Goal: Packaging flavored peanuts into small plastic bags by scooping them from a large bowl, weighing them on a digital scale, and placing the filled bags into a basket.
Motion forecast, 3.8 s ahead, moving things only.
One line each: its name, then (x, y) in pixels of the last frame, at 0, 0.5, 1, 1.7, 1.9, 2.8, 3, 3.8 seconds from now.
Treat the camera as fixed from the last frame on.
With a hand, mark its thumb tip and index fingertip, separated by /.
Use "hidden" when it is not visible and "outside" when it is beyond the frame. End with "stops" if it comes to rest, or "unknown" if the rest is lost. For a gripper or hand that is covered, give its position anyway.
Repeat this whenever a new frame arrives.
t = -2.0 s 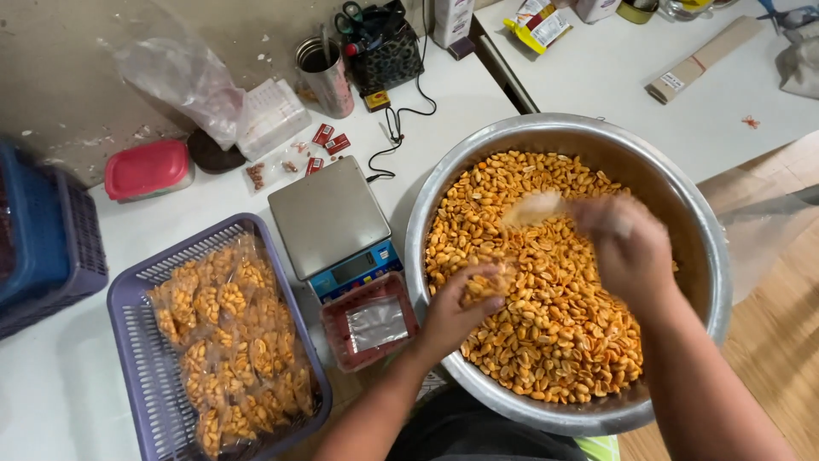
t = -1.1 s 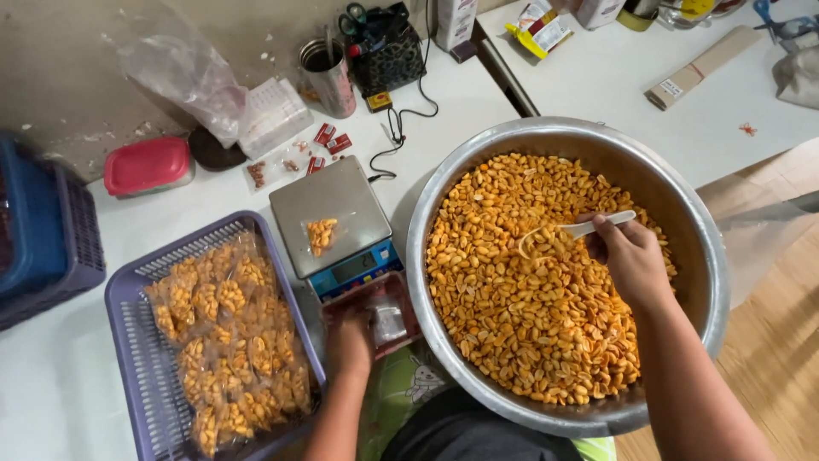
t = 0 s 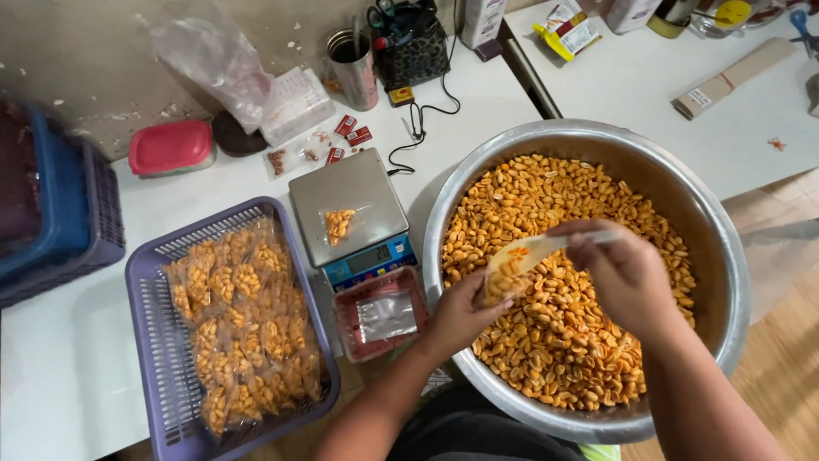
white plastic spoon with orange flower print: (553, 245) (624, 235) (624, 239) (641, 252) (644, 250) (643, 253) (650, 259) (655, 259)
small clear peanut bag: (342, 225) (366, 234) (391, 243) (492, 309) (465, 304) (333, 216) stops
small clear peanut bag: (502, 283) (344, 187) (329, 192) (329, 192) (329, 192) (329, 192) (398, 222) (501, 317)
left hand: (512, 307)/(507, 283) (359, 187)/(364, 183) (365, 238)/(364, 236) (475, 279)/(488, 288) (456, 282)/(463, 281) (374, 212)/(347, 184) (398, 211)/(390, 205) (493, 288)/(516, 277)
right hand: (576, 239)/(554, 237) (659, 224)/(638, 223) (657, 226)/(640, 226) (677, 241)/(656, 238) (682, 241)/(659, 237) (681, 244)/(659, 240) (687, 249)/(664, 244) (693, 251)/(669, 246)

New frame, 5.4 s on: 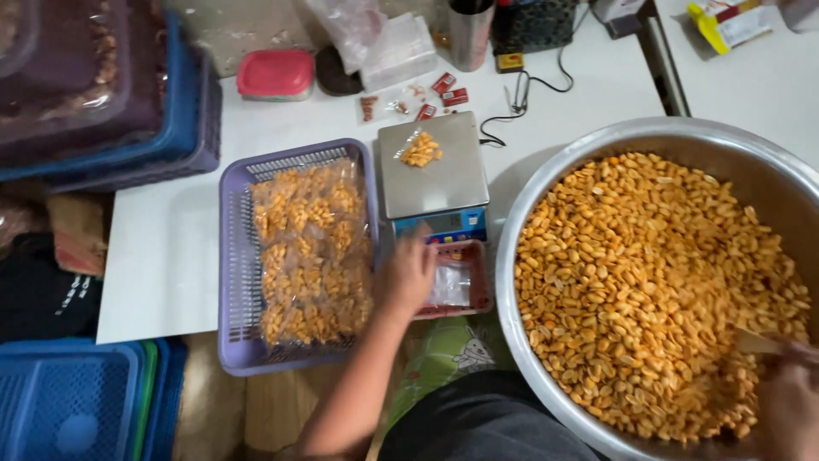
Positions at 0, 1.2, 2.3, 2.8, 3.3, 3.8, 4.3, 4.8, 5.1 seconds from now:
white plastic spoon with orange flower print: (768, 346) (712, 281) (758, 302) (748, 301) (737, 300) (727, 299) (700, 291) (714, 273) (662, 279)
small clear peanut bag: (418, 150) (418, 150) hidden (321, 228) hidden hidden hidden hidden hidden
small clear peanut bag: hidden (583, 306) (436, 146) (414, 177) stops
small clear peanut bag: hidden hidden hidden hidden hidden (440, 238) (570, 278) (590, 293) (585, 296)
left hand: (433, 244)/(428, 225) (593, 313)/(593, 308) (455, 170)/(439, 142) (342, 236)/(339, 225) (446, 280)/(447, 274) (443, 242)/(450, 235) (528, 256)/(551, 235) (594, 306)/(589, 303) (592, 315)/(591, 291)
right hand: (772, 365)/(765, 350) (756, 283)/(720, 271) outside/(786, 296) unknown

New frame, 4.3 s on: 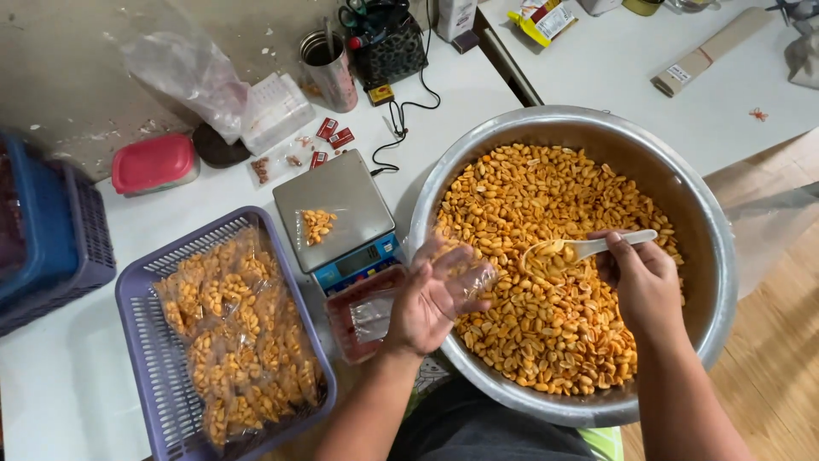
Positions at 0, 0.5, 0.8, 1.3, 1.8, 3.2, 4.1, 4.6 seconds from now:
white plastic spoon with orange flower print: (589, 248) (587, 232) (549, 251) (603, 254) (611, 245) (602, 260) (618, 250) (638, 260)
small clear peanut bag: (319, 225) (319, 225) (319, 225) (345, 236) (378, 249) (316, 227) (316, 227) hidden
small clear peanut bag: (466, 279) (493, 284) (494, 287) (318, 192) (316, 196) (382, 215) (475, 296) (340, 203)
left hand: (431, 269)/(446, 243) (505, 293)/(504, 290) (510, 301)/(505, 279) (332, 196)/(332, 186) (365, 256)/(372, 235) (367, 203)/(350, 183) (471, 292)/(484, 286) (364, 212)/(334, 192)
right hand: (616, 235)/(591, 238) (612, 225)/(587, 225) (584, 260)/(555, 256) (625, 244)/(609, 247) (640, 237)/(621, 236) (626, 250)/(609, 251) (652, 236)/(632, 237) (675, 252)/(652, 247)

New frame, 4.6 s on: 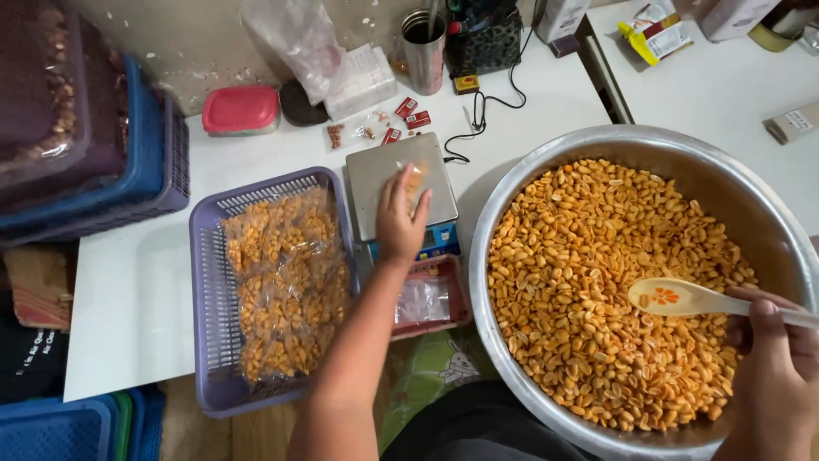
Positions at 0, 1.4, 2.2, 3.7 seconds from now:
white plastic spoon with orange flower print: (714, 302) (722, 314) (719, 312) (680, 297)
small clear peanut bag: hidden (401, 177) (397, 181) (531, 263)
small clear peanut bag: (413, 178) (406, 210) (507, 283) (403, 198)
left hand: (433, 192)/(409, 167) (415, 189)/(406, 174) (485, 251)/(517, 249) (546, 285)/(554, 266)
right hand: (762, 302)/(734, 292) (776, 318)/(746, 307) (771, 314)/(741, 302) (716, 307)/(700, 294)

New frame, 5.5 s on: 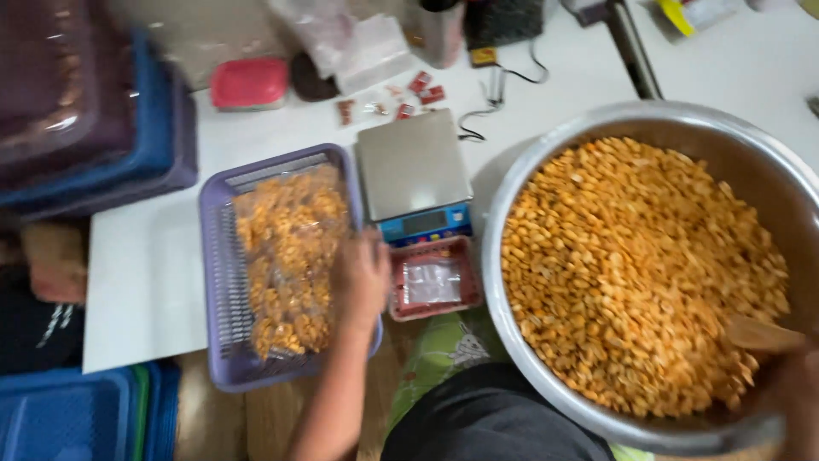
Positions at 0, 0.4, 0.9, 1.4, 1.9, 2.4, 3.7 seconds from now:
white plastic spoon with orange flower print: (778, 339) (731, 312) (714, 297) (669, 268) (750, 253) (721, 300) (696, 247)
small clear peanut bag: hidden hidden (495, 250) (579, 294) (591, 285) (404, 187) (404, 187)
left hand: (382, 248)/(378, 245) (419, 261)/(432, 272) (499, 255)/(516, 262) (587, 303)/(581, 293) (566, 277)/(588, 270) (433, 222)/(431, 209) (565, 285)/(578, 280)
right hand: (765, 357)/(784, 334) (758, 308)/(741, 311) (749, 291)/(723, 289) (705, 272)/(684, 273) (804, 251)/(773, 246) (741, 296)/(721, 305) (740, 238)/(705, 235)

